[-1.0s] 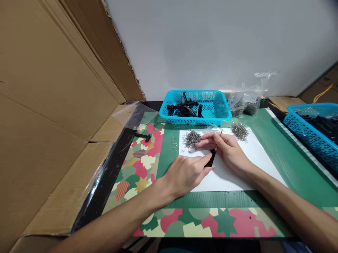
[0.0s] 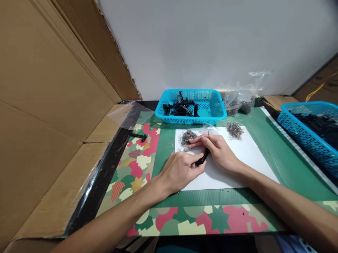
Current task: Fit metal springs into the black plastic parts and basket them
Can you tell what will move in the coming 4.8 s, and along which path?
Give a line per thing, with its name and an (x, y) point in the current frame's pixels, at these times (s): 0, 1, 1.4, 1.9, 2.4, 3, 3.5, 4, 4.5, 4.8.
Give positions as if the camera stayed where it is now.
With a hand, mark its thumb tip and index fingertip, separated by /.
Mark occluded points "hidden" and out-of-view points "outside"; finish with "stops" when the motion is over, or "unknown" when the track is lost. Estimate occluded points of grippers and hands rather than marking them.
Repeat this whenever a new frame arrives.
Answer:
black plastic part: (203, 158) (197, 151) (192, 141) (283, 100) hidden hidden hidden hidden hidden hidden
black plastic part: hidden hidden hidden hidden hidden hidden (195, 133) (186, 136) (187, 132) (186, 132)
left hand: (203, 164)/(205, 163) (197, 155)/(202, 147) (192, 143)/(195, 138) (187, 141)/(192, 142) (186, 150)/(194, 153) (186, 157)/(195, 158) (189, 149)/(187, 131) (189, 142)/(194, 131) (193, 144)/(198, 146) (193, 143)/(198, 145)
right hand: (201, 136)/(192, 143) (205, 135)/(201, 141) (200, 144)/(195, 142) (282, 107)/(278, 112) (311, 105)/(310, 108) (190, 110)/(188, 107) (198, 133)/(201, 133) (204, 142)/(205, 146) (202, 151)/(200, 151) (202, 154)/(204, 155)

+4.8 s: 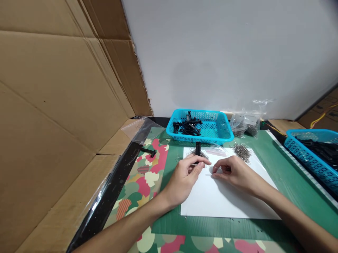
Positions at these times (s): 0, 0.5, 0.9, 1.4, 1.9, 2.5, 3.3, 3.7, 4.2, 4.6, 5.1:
black plastic part: (198, 150) (199, 152) (200, 152) (204, 157) (201, 155) (199, 154) (208, 160) stops
small metal spring: (208, 175) (208, 175) (208, 175) (213, 171) (212, 168) (212, 165) (216, 170) (215, 170) (216, 168) stops
left hand: (205, 162)/(210, 165) (206, 164)/(211, 165) (206, 165)/(211, 167) (211, 172)/(214, 173) (213, 168)/(213, 170) (210, 164)/(212, 165) (216, 174)/(216, 163) (217, 173)/(217, 163) (213, 170)/(215, 160) (214, 171)/(216, 163) (217, 174)/(217, 168)
right hand: (213, 173)/(214, 175) (219, 174)/(213, 176) (218, 175)/(214, 179) (215, 173)/(214, 176) (215, 170)/(213, 171) (215, 168)/(213, 169) (219, 170)/(215, 172) stops

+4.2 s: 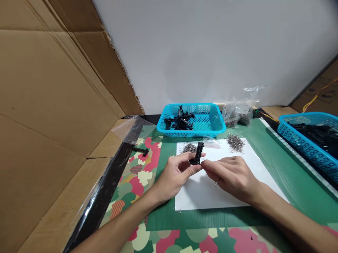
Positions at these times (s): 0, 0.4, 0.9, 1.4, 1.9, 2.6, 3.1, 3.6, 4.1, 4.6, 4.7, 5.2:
black plastic part: (199, 154) (199, 154) (200, 155) (203, 157) (201, 167) (209, 166) (212, 178) (211, 178) (211, 178) (210, 179) (211, 179) (215, 177)
thin metal rod tool: (217, 183) (218, 183) (222, 179) (225, 175) (223, 168) (218, 164) (215, 161) (212, 162) (213, 160) (212, 163) (213, 162) (216, 162)
left hand: (204, 165)/(206, 154) (205, 166)/(208, 157) (207, 169)/(209, 162) (208, 171)/(198, 179) (198, 164)/(202, 184) (204, 169)/(201, 163) (208, 182)/(209, 179) (208, 182)/(211, 177) (208, 182)/(210, 181) stops
right hand: (211, 166)/(207, 172) (211, 166)/(206, 170) (210, 166)/(204, 169) (211, 166)/(203, 172) (207, 167)/(205, 167) (213, 155)/(212, 159) (211, 144)/(196, 153) (204, 153)/(193, 161) (203, 155)/(192, 164) (199, 159)/(191, 167) (201, 158)/(191, 166) (212, 150)/(211, 167)

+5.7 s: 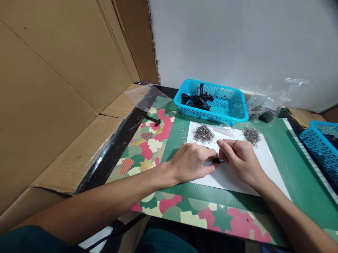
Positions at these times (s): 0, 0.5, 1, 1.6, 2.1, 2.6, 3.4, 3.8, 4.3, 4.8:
black plastic part: (218, 161) (219, 161) (217, 160) (225, 151) (221, 147) (222, 151) (222, 151) (222, 151) (223, 153) (220, 153)
left hand: (214, 163)/(216, 161) (214, 163)/(216, 162) (215, 162)/(214, 162) (216, 155)/(212, 150) (214, 150)/(209, 147) (214, 154)/(210, 150) (213, 153)/(210, 150) (214, 153)/(211, 150) (215, 155)/(211, 151) (212, 157)/(213, 154)
right hand: (217, 141)/(222, 161) (217, 139)/(222, 161) (216, 141)/(219, 161) (274, 111)/(268, 137) (242, 136)/(239, 137) (244, 136)/(241, 139) (250, 130)/(251, 134) (247, 135)/(244, 142) (244, 149)/(240, 146) (243, 148)/(242, 148)

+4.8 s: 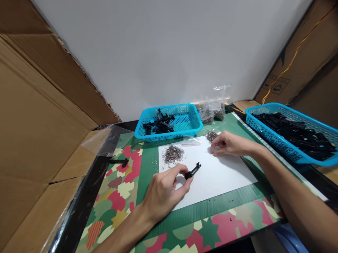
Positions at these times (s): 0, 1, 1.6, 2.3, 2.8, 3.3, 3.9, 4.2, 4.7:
left hand: (187, 179)/(187, 175) (195, 183)/(196, 177) (194, 181)/(197, 178) (192, 180)/(196, 173) (190, 175)/(193, 169) (190, 175)/(192, 169) (191, 176)/(192, 170) (192, 179)/(196, 173) (193, 181)/(198, 173)
right hand: (213, 155)/(213, 154) (195, 162)/(197, 163) (195, 161)/(198, 164) (194, 152)/(196, 155) (199, 160)/(198, 161) (199, 160)/(201, 163) (202, 162)/(202, 164) (200, 160)/(205, 163) (196, 162)/(202, 165)

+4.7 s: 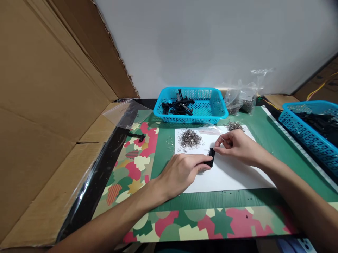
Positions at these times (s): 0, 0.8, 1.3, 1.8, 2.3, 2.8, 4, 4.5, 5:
black plastic part: (210, 157) (213, 159) (212, 160) (211, 158) (212, 158) (212, 158) (210, 146) (223, 163) (335, 122)
left hand: (207, 166)/(214, 160) (210, 168)/(215, 160) (210, 168)/(215, 159) (209, 167)/(214, 160) (209, 167)/(213, 159) (209, 166)/(213, 159) (201, 156)/(206, 157) (200, 166)/(213, 173) (207, 170)/(226, 170)
right hand: (213, 149)/(219, 153) (210, 151)/(222, 154) (210, 150)/(220, 155) (217, 137)/(218, 144) (216, 129)/(204, 134) (217, 131)/(207, 138) (218, 144)/(213, 141) (236, 168)/(226, 161) outside/(331, 128)

